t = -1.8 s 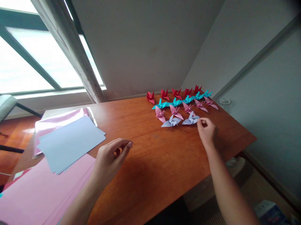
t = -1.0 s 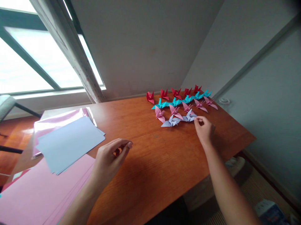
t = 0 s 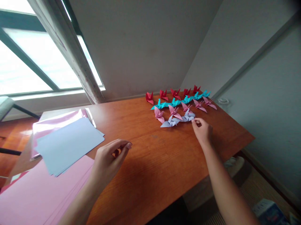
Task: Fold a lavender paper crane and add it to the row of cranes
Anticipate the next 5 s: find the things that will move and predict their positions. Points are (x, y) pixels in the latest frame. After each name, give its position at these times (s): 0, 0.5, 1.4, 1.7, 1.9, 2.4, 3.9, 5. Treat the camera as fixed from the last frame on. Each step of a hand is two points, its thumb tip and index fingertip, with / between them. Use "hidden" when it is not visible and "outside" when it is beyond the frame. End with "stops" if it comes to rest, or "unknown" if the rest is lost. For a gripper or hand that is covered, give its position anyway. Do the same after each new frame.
lavender paper sheet: (70, 145) (70, 145) (70, 145) (70, 145) (70, 145) (70, 145) (70, 145) (70, 139)
left hand: (130, 146)/(131, 149) (130, 146)/(131, 149) (131, 146)/(132, 149) (134, 149)/(135, 153) (137, 157)/(140, 162) (138, 160)/(139, 166) (136, 158)/(138, 160) (87, 146)/(85, 150)
right hand: (193, 120)/(192, 121) (195, 120)/(195, 120) (180, 132)/(179, 135) (167, 142)/(167, 146) (149, 157)/(150, 160) (147, 146)/(146, 150) (143, 140)/(139, 136) (138, 135)/(133, 135)

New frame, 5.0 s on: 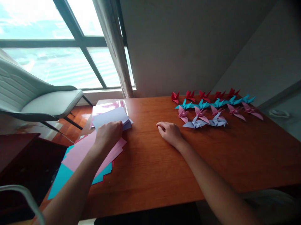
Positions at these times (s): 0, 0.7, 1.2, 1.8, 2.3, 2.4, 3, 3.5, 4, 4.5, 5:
lavender paper sheet: (112, 118) (116, 119) (146, 138) (150, 143) (151, 139) (152, 137) (154, 138) (154, 140) (157, 141) (154, 154) (152, 152)
left hand: (121, 126)/(119, 130) (124, 126)/(125, 126) (153, 154)/(157, 155) (145, 142)/(145, 144) (145, 141)/(146, 134) (148, 143)/(149, 135) (150, 148)/(153, 138) (150, 147)/(154, 141) (151, 149)/(154, 139) (149, 146)/(148, 149) (149, 145)/(145, 151)
right hand: (160, 127)/(156, 127) (160, 128)/(156, 127) (166, 122)/(163, 119) (155, 137)/(153, 139) (158, 135)/(158, 139) (159, 134)/(158, 137) (155, 141)/(152, 127) (155, 138)/(151, 129) (157, 139)/(156, 122) (153, 142)/(157, 149) (153, 141)/(154, 143)

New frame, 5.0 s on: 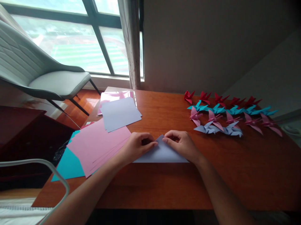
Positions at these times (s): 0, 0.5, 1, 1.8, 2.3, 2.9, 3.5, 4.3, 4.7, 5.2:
lavender paper sheet: (162, 152) (162, 153) (163, 153) (163, 153) (163, 153) (163, 153) (167, 150) (169, 147) stops
right hand: (163, 139)/(163, 142) (164, 140)/(164, 142) (164, 139)/(164, 142) (164, 140)/(164, 143) (165, 139)/(165, 142) (165, 139)/(164, 142) (169, 137)/(169, 140) (175, 135)/(175, 137) stops

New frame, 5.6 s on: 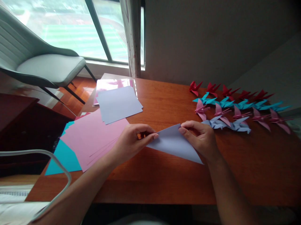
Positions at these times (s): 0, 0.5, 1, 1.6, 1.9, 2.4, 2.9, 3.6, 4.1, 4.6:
lavender paper sheet: (174, 142) (173, 142) (168, 144) (168, 142) (169, 143) (170, 146) (172, 144) (178, 138) stops
left hand: (158, 136)/(156, 140) (157, 135)/(155, 140) (154, 138)/(152, 143) (153, 137)/(149, 143) (156, 138)/(155, 141) (166, 136)/(166, 138) (166, 136)/(167, 138) (167, 130)/(167, 133) stops
right hand: (179, 129)/(179, 131) (178, 129)/(177, 131) (170, 132)/(171, 135) (170, 131)/(171, 133) (172, 132)/(173, 135) (174, 133)/(174, 137) (174, 133)/(175, 134) (183, 127)/(183, 128) stops

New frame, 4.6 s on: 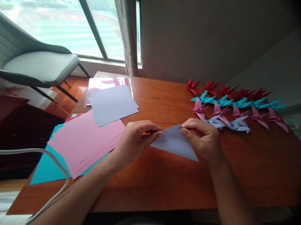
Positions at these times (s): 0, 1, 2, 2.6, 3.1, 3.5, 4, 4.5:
lavender paper sheet: (175, 142) (174, 142) (172, 142) (167, 146) (165, 147) (164, 147) (164, 148) (165, 144)
left hand: (162, 133)/(162, 136) (161, 132)/(162, 136) (160, 134)/(162, 138) (154, 137)/(153, 140) (153, 137)/(152, 140) (154, 137)/(157, 135) (158, 140)/(164, 143) (160, 151)/(162, 149)
right hand: (181, 130)/(181, 131) (180, 130)/(179, 131) (176, 130)/(176, 132) (169, 133)/(168, 135) (165, 135)/(167, 136) (166, 134)/(168, 133) (166, 136)/(165, 137) (167, 146)/(166, 149)

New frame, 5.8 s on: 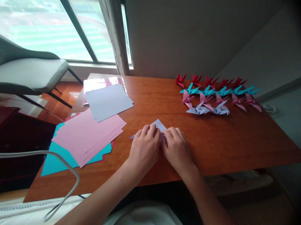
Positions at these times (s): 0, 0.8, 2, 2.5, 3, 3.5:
left hand: (156, 141)/(158, 136) (134, 152)/(143, 136) (166, 175)/(162, 146) (140, 162)/(134, 138) (152, 168)/(154, 145) (152, 167)/(154, 144)
right hand: (164, 137)/(163, 138) (161, 136)/(161, 136) (167, 163)/(169, 146) (168, 162)/(168, 146) (159, 163)/(154, 145) (177, 153)/(180, 138)

